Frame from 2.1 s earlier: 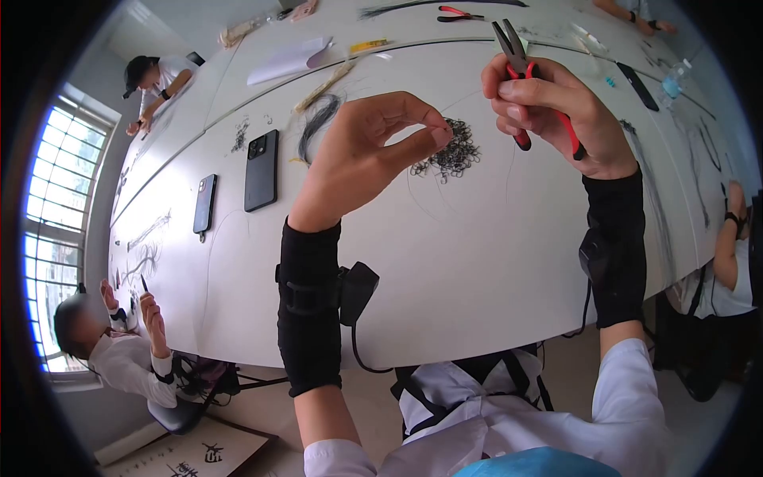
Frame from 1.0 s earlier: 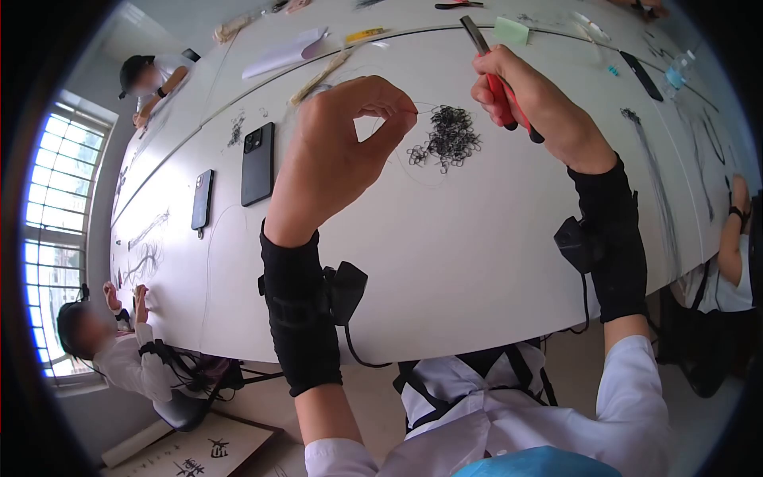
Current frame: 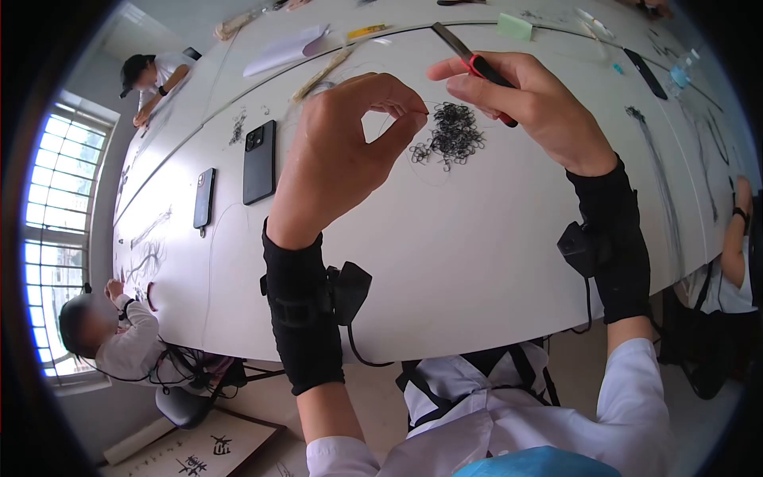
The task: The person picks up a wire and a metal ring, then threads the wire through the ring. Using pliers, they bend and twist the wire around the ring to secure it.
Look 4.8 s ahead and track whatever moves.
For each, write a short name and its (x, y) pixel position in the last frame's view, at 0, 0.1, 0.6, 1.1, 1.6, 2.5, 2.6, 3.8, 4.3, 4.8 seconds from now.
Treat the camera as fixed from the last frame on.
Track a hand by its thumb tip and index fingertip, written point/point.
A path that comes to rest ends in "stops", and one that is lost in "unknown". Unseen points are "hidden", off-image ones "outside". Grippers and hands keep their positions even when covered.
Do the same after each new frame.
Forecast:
red-handled pliers: (477, 67) (461, 85) (465, 82) (458, 87) (464, 80) (451, 96) (450, 96) (458, 91) (457, 91) (454, 100)
right hand: (450, 89)/(446, 89) (441, 106)/(440, 109) (438, 98)/(443, 108) (436, 104)/(438, 115) (446, 98)/(459, 110) (433, 114)/(437, 127) (432, 115)/(442, 131) (440, 111)/(446, 126) (439, 107)/(448, 127) (438, 111)/(460, 135)

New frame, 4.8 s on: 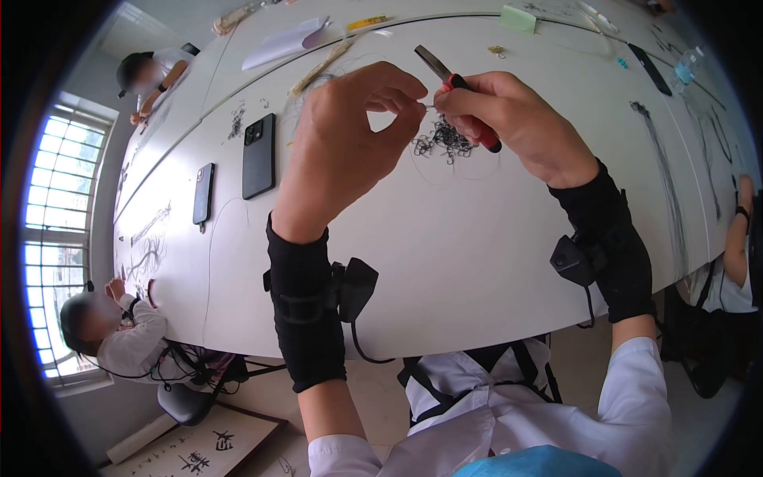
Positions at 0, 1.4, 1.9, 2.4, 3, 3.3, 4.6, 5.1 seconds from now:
red-handled pliers: (459, 91) (460, 73) (473, 63) (469, 59) (471, 68) (489, 46) (468, 68) (492, 47)
thin wire: (433, 107) (427, 74) (448, 91) (435, 60) (434, 64) (462, 75) (435, 56) (463, 69)
small dark metal ring: (428, 106) (421, 73) (446, 96) (434, 57) (432, 62) (465, 80) (431, 54) (463, 72)
left hand: (413, 107)/(417, 95) (411, 81)/(409, 78) (436, 106)/(436, 96) (429, 64)/(423, 60) (427, 68)/(422, 66) (454, 85)/(448, 81) (421, 62)/(419, 62) (450, 81)/(447, 79)
right hand: (442, 102)/(464, 127) (436, 86)/(437, 105) (453, 77)/(460, 79) (441, 70)/(445, 98) (437, 78)/(452, 70) (462, 60)/(464, 67) (441, 87)/(450, 89) (466, 61)/(471, 74)

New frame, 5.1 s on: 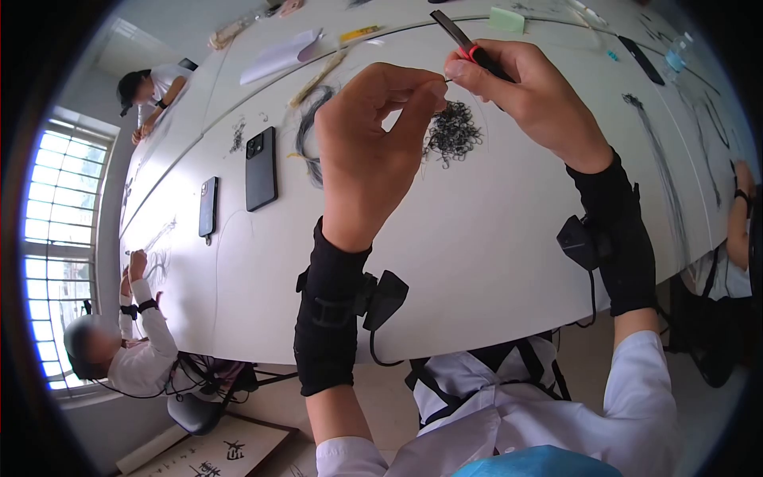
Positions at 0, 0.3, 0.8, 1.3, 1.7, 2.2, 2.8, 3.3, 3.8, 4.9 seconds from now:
red-handled pliers: (475, 54) (455, 81) (469, 62) (464, 64) (471, 62) (465, 66) (466, 57) (464, 66) (454, 84) (465, 69)
thin wire: (447, 78) (425, 73) (444, 77) (431, 71) (438, 74) (428, 76) (445, 87) (440, 89) (426, 81) (439, 86)
small dark metal ring: (447, 81) (422, 70) (443, 78) (428, 71) (436, 74) (425, 75) (446, 90) (440, 92) (424, 78) (438, 86)
left hand: (435, 91)/(432, 88) (412, 79)/(411, 79) (434, 86)/(429, 81) (424, 80)/(415, 76) (430, 87)/(423, 74) (418, 87)/(413, 83) (432, 98)/(430, 94) (433, 98)/(429, 96) (413, 88)/(411, 87) (439, 99)/(433, 96)
right hand: (449, 70)/(457, 81) (433, 96)/(451, 95) (445, 77)/(447, 85) (443, 72)/(431, 92) (449, 71)/(447, 92) (439, 81)/(440, 96) (445, 76)/(456, 81) (441, 78)/(462, 79) (436, 100)/(450, 94) (443, 82)/(461, 77)

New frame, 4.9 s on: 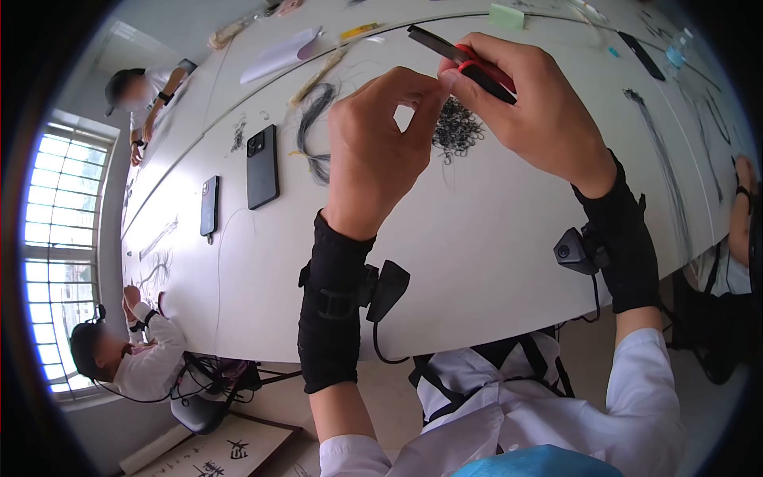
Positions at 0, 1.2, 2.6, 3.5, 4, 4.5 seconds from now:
red-handled pliers: (466, 64) (472, 59) (463, 59) (454, 75) (445, 81) (456, 47)
thin wire: (441, 81) (441, 76) (420, 83) (412, 90) (406, 89) (408, 82)
small dark metal ring: (440, 81) (435, 77) (415, 71) hidden hidden hidden
left hand: (441, 94)/(435, 91) (431, 87)/(424, 73) (399, 72)/(407, 71) (384, 73)/(393, 69) (379, 70)/(386, 70) (361, 68)/(376, 68)
right hand: (445, 77)/(462, 72) (453, 68)/(461, 93) (431, 85)/(439, 86) (430, 83)/(448, 85) (422, 93)/(447, 97) (443, 58)/(452, 79)

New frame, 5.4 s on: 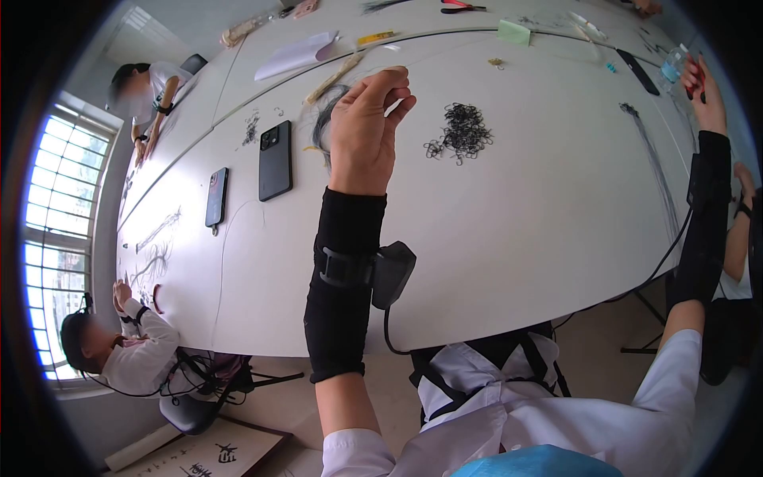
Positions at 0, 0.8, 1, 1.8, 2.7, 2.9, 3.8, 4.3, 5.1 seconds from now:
red-handled pliers: (695, 81) (490, 43) (492, 45) (491, 50) (500, 60) (504, 71) (494, 49) (467, 78) (474, 56)
thin wire: (417, 66) (453, 57) (460, 58) (461, 68) (470, 63) (474, 77) (456, 72) (428, 55) (442, 71)
small dark metal ring: hidden (447, 56) (454, 62) (458, 67) (465, 57) (469, 72) (449, 56) (413, 74) hidden
left hand: (394, 71)/(400, 74) (437, 61)/(447, 64) (433, 62)/(458, 68) (442, 69)/(463, 78) (444, 65)/(442, 40) (454, 85)/(457, 57) (432, 58)/(439, 71) (423, 64)/(445, 64) (414, 51)/(420, 62)
right hand: (695, 55)/(684, 52) (468, 53)/(456, 63) (473, 57)/(463, 71) (472, 59)/(464, 69) (488, 58)/(493, 92) (495, 68)/(503, 105) (469, 68)/(475, 56) (451, 91)/(456, 57) (467, 58)/(467, 91)

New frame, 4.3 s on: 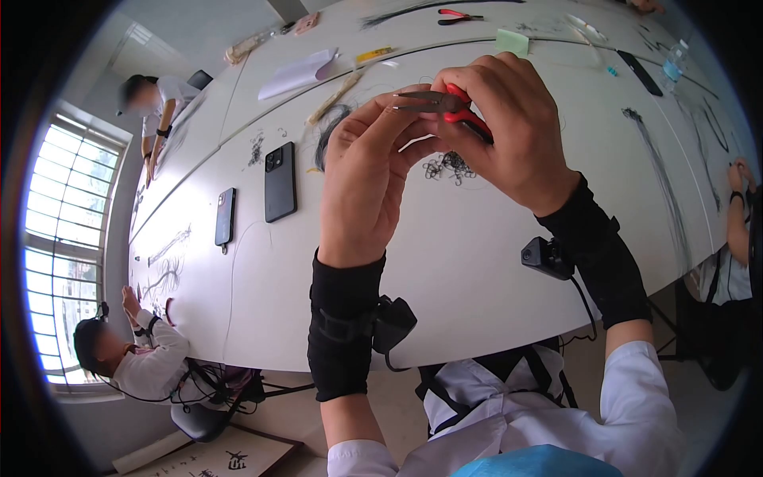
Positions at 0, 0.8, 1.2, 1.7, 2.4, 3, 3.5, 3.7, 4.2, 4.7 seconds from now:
red-handled pliers: (453, 106) (460, 83) (464, 127) (459, 127) (483, 92) (490, 111) (490, 118) (475, 118) (448, 118) (443, 119)
thin wire: (411, 86) (429, 99) (412, 82) (409, 83) (442, 69) (463, 120) (427, 88) (419, 126) (419, 139) (415, 140)
small dark metal ring: (397, 107) hidden hidden hidden (438, 87) (458, 120) (406, 89) (403, 85) (401, 81) (397, 80)
left hand: (406, 97)/(430, 93) (397, 82)/(406, 91) (399, 90)/(399, 88) (399, 92)/(397, 97) (410, 88)/(423, 80) (429, 132)/(436, 109) (394, 99)/(388, 91) stops
right hand: (438, 120)/(440, 85) (451, 87)/(456, 118) (440, 94)/(445, 155) (436, 95)/(452, 157) (463, 91)/(467, 125) (478, 105)/(472, 141) (470, 123)/(491, 159) (464, 127)/(480, 152) (430, 121)/(456, 153) (425, 124)/(448, 157)

